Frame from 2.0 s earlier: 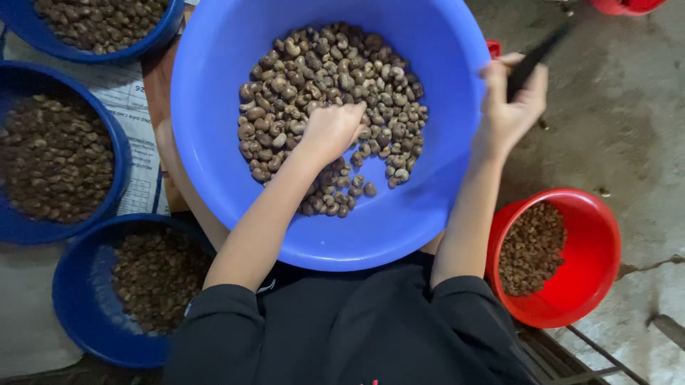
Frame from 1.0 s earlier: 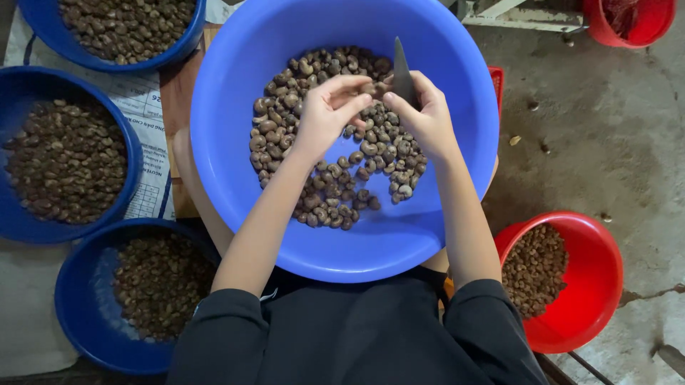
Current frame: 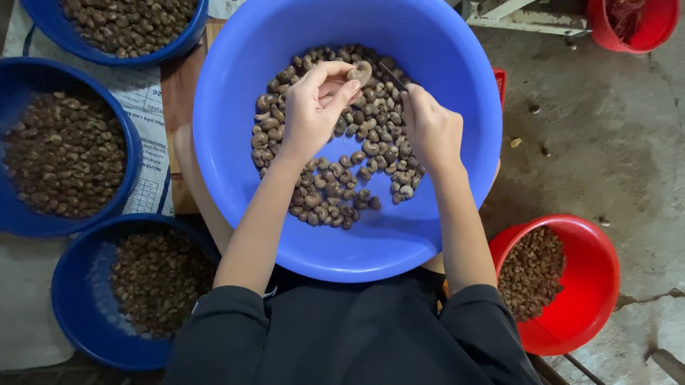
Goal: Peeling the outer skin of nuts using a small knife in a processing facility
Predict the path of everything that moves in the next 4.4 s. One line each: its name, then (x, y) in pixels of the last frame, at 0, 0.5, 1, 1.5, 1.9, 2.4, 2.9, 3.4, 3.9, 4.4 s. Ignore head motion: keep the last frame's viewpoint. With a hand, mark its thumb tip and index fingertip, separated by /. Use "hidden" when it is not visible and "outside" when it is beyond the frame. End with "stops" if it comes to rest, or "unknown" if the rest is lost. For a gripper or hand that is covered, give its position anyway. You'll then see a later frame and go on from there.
small dark knife: (397, 82) (396, 87) (412, 76) (406, 83) (390, 97) (392, 93) (417, 88) (416, 90) (399, 86) (391, 101)
brown cashew nut: (361, 73) (363, 82) (392, 98) (380, 84) (374, 79) (369, 76) (390, 104) (377, 97) (367, 84) (371, 95)
left hand: (355, 84)/(356, 72) (363, 93)/(363, 80) (388, 113)/(396, 103) (375, 96)/(377, 85) (371, 91)/(371, 85) (366, 90)/(365, 88) (389, 110)/(387, 102) (386, 104)/(391, 86) (375, 95)/(368, 125) (375, 107)/(367, 131)
right hand: (408, 96)/(408, 94) (405, 98)/(405, 95) (399, 98)/(394, 91) (415, 96)/(407, 88) (395, 105)/(394, 97) (400, 104)/(400, 94) (397, 102)/(406, 81) (393, 107)/(398, 108) (405, 104)/(401, 98) (397, 114)/(396, 106)

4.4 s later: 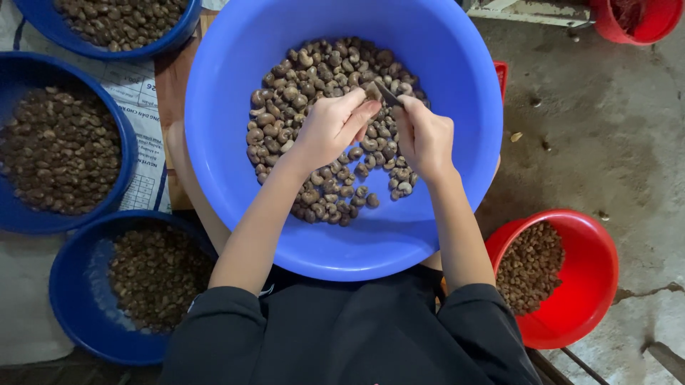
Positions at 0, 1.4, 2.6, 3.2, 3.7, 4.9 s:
small dark knife: (391, 97) (505, 66) (401, 93) (393, 93) (396, 95) (392, 86)
left hand: (374, 103)/(365, 128) (376, 138)/(375, 147) (362, 93)/(361, 75) (360, 92)/(357, 78) (363, 89)/(363, 80) (366, 89)/(373, 67)
right hand: (397, 110)/(396, 102) (480, 72)/(486, 74) (407, 106)/(404, 92) (397, 105)/(394, 93) stops

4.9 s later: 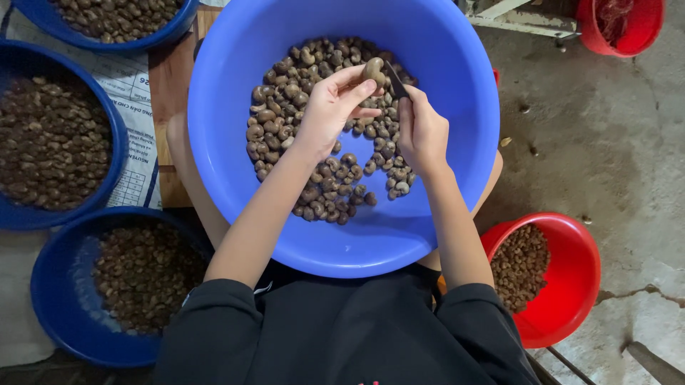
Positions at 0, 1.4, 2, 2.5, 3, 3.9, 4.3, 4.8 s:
small dark knife: (397, 83) (417, 79) (420, 85) (401, 95) (405, 97) (557, 114) (460, 69) (420, 81)
brown cashew nut: (374, 72) (396, 105) (385, 78) (388, 84) (390, 88) hidden hidden hidden
left hand: (373, 85)/(379, 65) (398, 112)/(396, 94) (383, 96)/(388, 82) (383, 100)/(382, 84) (385, 102)/(385, 89) (326, 136)/(324, 136) (330, 118)/(330, 126) (392, 108)/(394, 93)
right hand: (405, 103)/(401, 88) (408, 105)/(401, 94) (419, 104)/(406, 103) (411, 106)/(407, 99) (414, 111)/(410, 100) (542, 107)/(547, 116) (445, 76)/(450, 71) (399, 95)/(403, 86)

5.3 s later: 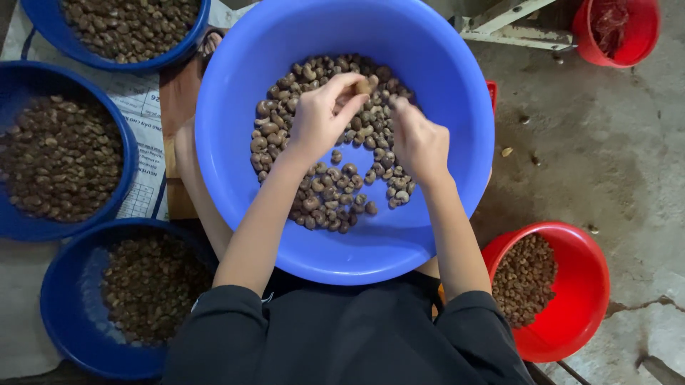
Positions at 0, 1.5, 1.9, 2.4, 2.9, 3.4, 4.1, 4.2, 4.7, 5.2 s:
small dark knife: (394, 103) (418, 95) (402, 97) (406, 93) (410, 94) (416, 101) (563, 127) (552, 110) (436, 73) (438, 72)
brown cashew nut: (366, 84) (389, 106) (371, 86) (381, 111) (384, 94) (387, 96) hidden hidden hidden hidden
left hand: (365, 95)/(365, 81) (389, 112)/(393, 99) (373, 95)/(368, 81) (387, 119)/(386, 100) (381, 107)/(376, 100) (383, 109)/(382, 107) (377, 152)/(368, 114) (389, 167)/(384, 133) (341, 148)/(304, 119) (413, 168)/(395, 160)
right hand: (394, 112)/(390, 100) (398, 108)/(403, 94) (401, 107)/(399, 99) (394, 115)/(395, 108) (408, 104)/(403, 102) (413, 102)/(409, 100) (538, 123)/(544, 134) (526, 110)/(532, 117) (432, 78)/(437, 86) (432, 77)/(440, 88)

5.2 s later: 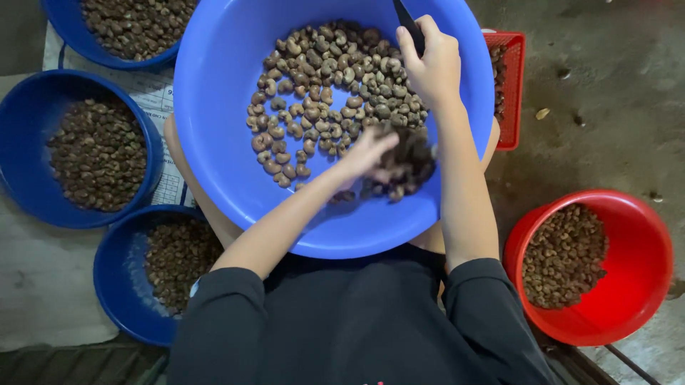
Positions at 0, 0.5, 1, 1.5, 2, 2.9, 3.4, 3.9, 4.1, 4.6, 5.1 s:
small dark knife: (408, 24) (411, 26) (406, 26) (366, 35) (345, 53) (348, 53) (350, 43) (349, 49) (350, 47) (354, 46) (356, 39)
brown cashew nut: hidden hidden hidden (327, 65) (318, 53) (316, 57) (334, 68) (308, 50) (309, 53) (313, 60) (327, 73)
left hand: (397, 136)/(386, 130) (310, 121)/(320, 113) (354, 108)/(361, 104) (328, 67)/(331, 48) (319, 63)/(314, 49) (319, 66)/(312, 57) (333, 78)/(330, 72) (314, 64)/(310, 44) (313, 66)/(311, 49) (316, 70)/(316, 56) (332, 81)/(335, 55)
right hand: (401, 30)/(413, 41) (405, 31)/(411, 40) (401, 34)/(409, 42) (373, 51)/(377, 53) (354, 66)/(355, 57) (359, 67)/(367, 71) (333, 69)/(341, 67) (361, 64)/(357, 55) (366, 62)/(365, 58) (361, 58)/(360, 63) (340, 69)/(348, 62)

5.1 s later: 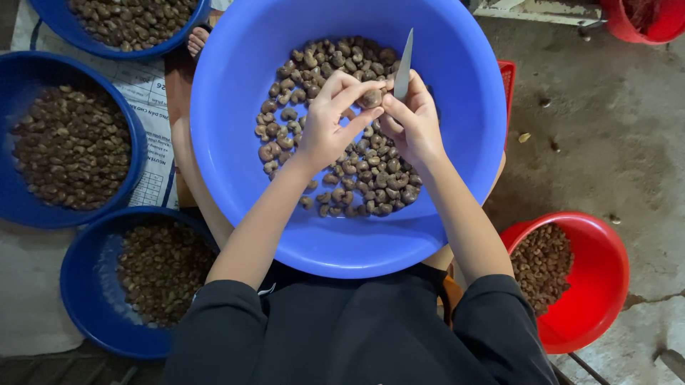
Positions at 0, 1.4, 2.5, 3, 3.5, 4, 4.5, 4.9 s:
small dark knife: (404, 68) (391, 76) (563, 106) (444, 66) (371, 82) (377, 83) (376, 84) (406, 69)
brown cashew nut: (371, 98) (360, 82) hidden hidden hidden hidden hidden hidden
brown cashew nut: hidden hidden hidden (393, 109) (345, 68) (350, 71) (357, 78) (384, 97)
left hand: (378, 107)/(385, 82) (358, 97)/(353, 90) (389, 123)/(400, 124) (397, 103)/(401, 102) (345, 77)/(343, 60) (350, 81)/(349, 63) (355, 86)/(352, 68) (381, 107)/(385, 94)
right hand: (385, 96)/(390, 88) (402, 95)/(396, 83) (551, 106)/(556, 111) (441, 76)/(444, 100) (377, 101)/(379, 92) (387, 104)/(395, 103) (385, 104)/(393, 107) (391, 89)/(388, 95)

